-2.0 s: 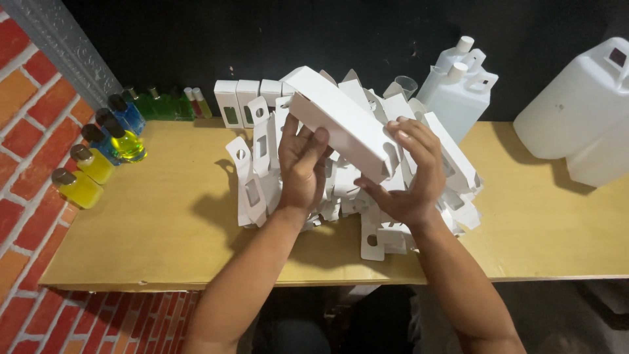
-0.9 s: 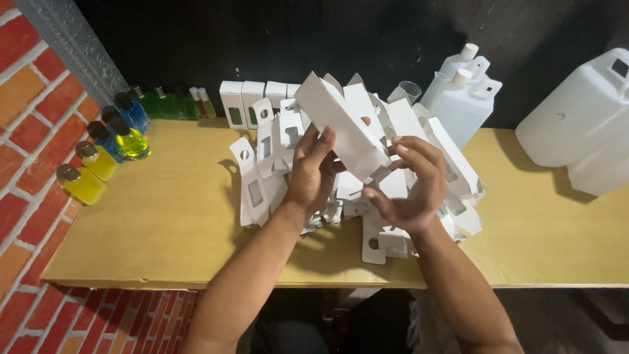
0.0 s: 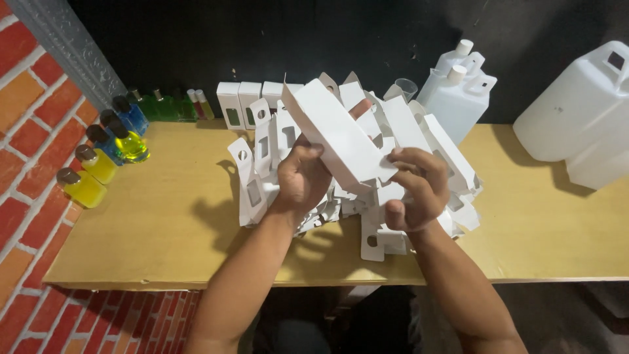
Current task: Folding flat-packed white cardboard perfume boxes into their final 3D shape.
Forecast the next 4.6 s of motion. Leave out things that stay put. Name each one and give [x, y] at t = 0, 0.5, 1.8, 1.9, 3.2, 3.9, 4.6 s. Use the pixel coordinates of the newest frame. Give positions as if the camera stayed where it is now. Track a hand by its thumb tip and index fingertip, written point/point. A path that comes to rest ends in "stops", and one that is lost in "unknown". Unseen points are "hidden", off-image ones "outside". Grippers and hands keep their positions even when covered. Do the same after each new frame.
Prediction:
white cardboard window box: [337, 135] [337, 127] [351, 126] [356, 129] [389, 145] [403, 129] [398, 142]
left hand: [323, 149]/[337, 110] [362, 158]/[333, 104] [336, 129]/[336, 114] [340, 128]/[342, 116] [372, 164]/[365, 123] [376, 160]/[347, 105] [377, 167]/[364, 124]
right hand: [391, 208]/[389, 175] [343, 182]/[380, 134] [407, 158]/[381, 144] [403, 163]/[384, 135] [370, 156]/[396, 117] [390, 152]/[403, 127] [379, 167]/[427, 113]

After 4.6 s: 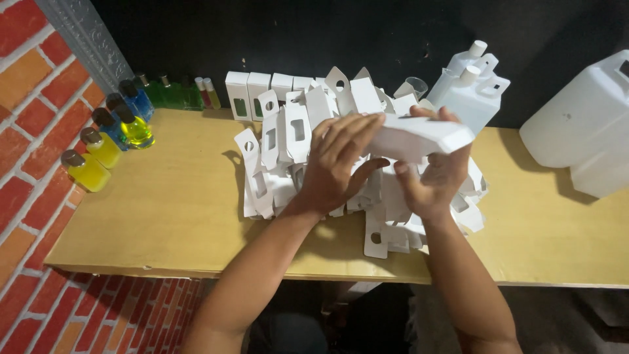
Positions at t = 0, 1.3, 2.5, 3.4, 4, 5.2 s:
white cardboard window box: [413, 139] [375, 140] [362, 116] [404, 146] [419, 132] [387, 135]
left hand: [389, 163]/[379, 119] [359, 139]/[365, 138] [347, 131]/[336, 103] [383, 167]/[385, 128] [381, 154]/[360, 113] [366, 138]/[318, 98]
right hand: [393, 164]/[445, 110] [472, 194]/[376, 171] [435, 157]/[398, 141] [406, 169]/[452, 100] [436, 138]/[450, 121] [407, 148]/[437, 121]

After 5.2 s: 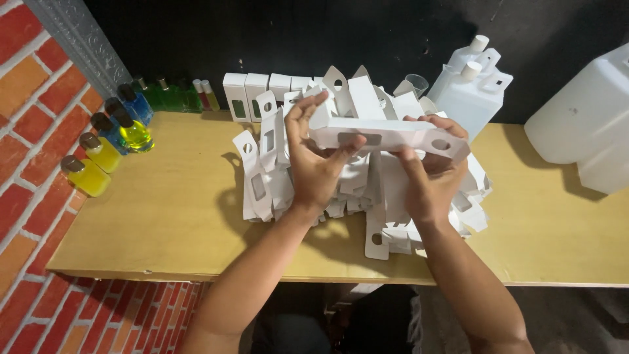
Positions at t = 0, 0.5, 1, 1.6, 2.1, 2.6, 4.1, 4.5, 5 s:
white cardboard window box: [383, 135] [370, 137] [380, 144] [398, 148] [393, 144] [385, 155] [395, 172] stops
left hand: [361, 139]/[312, 99] [378, 153]/[332, 91] [370, 161]/[351, 107] [391, 185]/[353, 109] [388, 167]/[364, 112] [382, 173]/[374, 121] [386, 198]/[378, 189] [383, 195]/[382, 187] [381, 194]/[377, 190]
right hand: [405, 148]/[436, 120] [379, 157]/[402, 116] [385, 159]/[404, 120] [401, 160]/[407, 127] [404, 151]/[390, 131] [391, 172]/[401, 120] [391, 189]/[422, 187] [395, 197]/[420, 195] [398, 197]/[420, 205]

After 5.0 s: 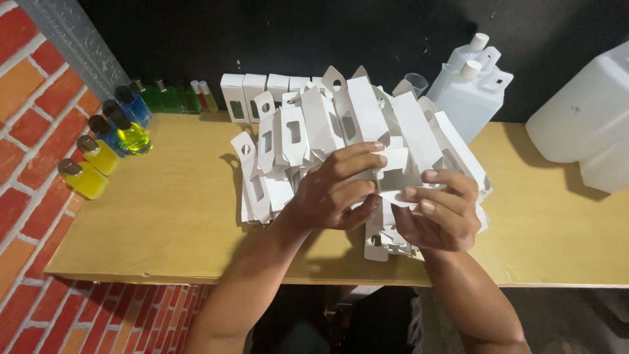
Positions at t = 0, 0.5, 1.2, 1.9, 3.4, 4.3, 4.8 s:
left hand: [380, 194]/[376, 189] [378, 196]/[393, 188] [376, 193]/[388, 187] [384, 198]/[386, 196] [387, 193]/[396, 198] [393, 196]/[395, 201] [395, 198]/[396, 197]
right hand: [397, 196]/[420, 204] [385, 211]/[397, 219] [390, 207]/[400, 216] [390, 207]/[407, 181] [391, 208]/[408, 175] [393, 209]/[415, 176] [392, 206]/[413, 180]

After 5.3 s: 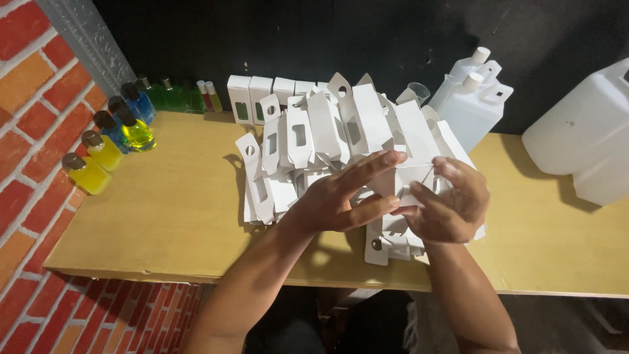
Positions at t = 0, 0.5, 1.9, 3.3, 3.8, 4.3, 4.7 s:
white cardboard window box: [404, 183] [399, 182] [396, 180] [387, 129] [400, 158] [409, 164] [360, 130]
left hand: [394, 201]/[394, 195] [390, 202]/[390, 193] [389, 169]/[400, 124] [372, 155]/[362, 114] [375, 163]/[372, 124] [376, 169]/[385, 133] [351, 151]/[360, 111]
right hand: [396, 206]/[411, 188] [404, 203]/[425, 188] [430, 139]/[397, 124] [374, 174]/[391, 134] [392, 165]/[410, 120] [393, 159]/[413, 121] [382, 176]/[401, 138]

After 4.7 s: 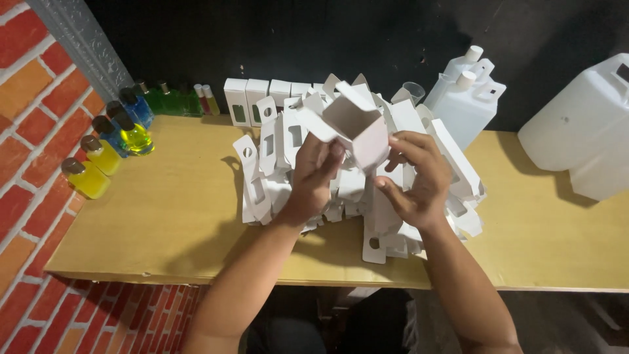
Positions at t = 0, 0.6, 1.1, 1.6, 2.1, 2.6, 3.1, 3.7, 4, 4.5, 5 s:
white cardboard window box: [352, 130] [365, 124] [400, 114] [393, 112] [401, 115] [387, 115] [210, 127] [190, 131] [188, 132] stops
left hand: [343, 150]/[352, 111] [356, 158]/[346, 117] [371, 173]/[369, 123] [364, 165]/[367, 121] [369, 153]/[367, 118] [375, 166]/[359, 115] [212, 173]/[195, 127] [188, 157]/[178, 126] [197, 164]/[174, 121] [256, 149]/[253, 128] [324, 109]/[305, 102]
right hand: [376, 174]/[393, 137] [377, 171]/[391, 129] [420, 157]/[397, 134] [407, 158]/[402, 129] [393, 160]/[402, 127] [387, 160]/[396, 133] [373, 162]/[377, 135] [374, 161]/[376, 138] [374, 160]/[377, 138] [377, 145]/[386, 123] [368, 153]/[371, 133]

